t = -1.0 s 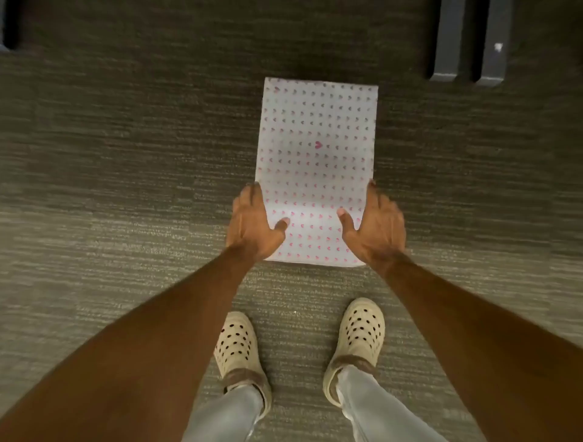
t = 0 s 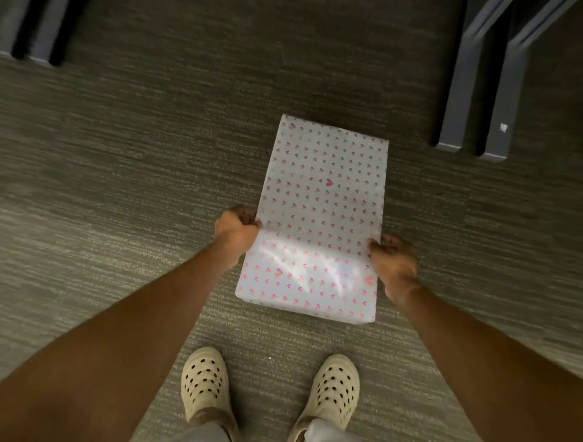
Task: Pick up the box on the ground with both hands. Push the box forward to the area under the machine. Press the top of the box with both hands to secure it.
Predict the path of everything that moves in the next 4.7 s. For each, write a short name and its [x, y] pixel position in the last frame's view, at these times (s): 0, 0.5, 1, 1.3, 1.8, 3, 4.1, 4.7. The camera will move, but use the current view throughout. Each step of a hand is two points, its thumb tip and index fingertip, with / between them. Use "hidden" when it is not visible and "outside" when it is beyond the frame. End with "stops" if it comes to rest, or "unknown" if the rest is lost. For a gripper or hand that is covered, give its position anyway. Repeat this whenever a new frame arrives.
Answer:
white box with pink heart pattern: [319, 219] [327, 161] [349, 86] [363, 71] [381, 51] stops
left hand: [259, 220]/[257, 217] [264, 157]/[265, 157] [293, 84]/[289, 80] [311, 62]/[310, 59] [332, 43]/[331, 40] [371, 40]/outside [376, 47]/outside [337, 48]/[333, 34]
right hand: [366, 239]/[368, 239] [385, 173]/[389, 172] [400, 89]/[406, 92] [414, 71]/[416, 78] [427, 49]/[429, 55] [406, 48]/outside [401, 45]/outside [419, 54]/[430, 49]

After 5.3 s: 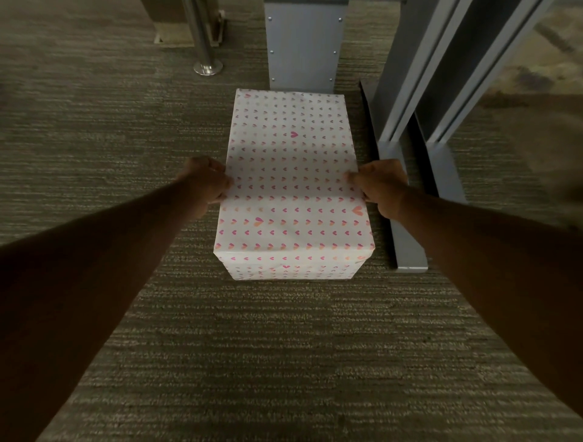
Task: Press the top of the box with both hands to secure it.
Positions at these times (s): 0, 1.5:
white box with pink heart pattern: [292, 183] [343, 179]
left hand: [230, 179]/[228, 172] [281, 171]/[280, 167]
right hand: [344, 173]/[357, 172] [392, 165]/[402, 168]

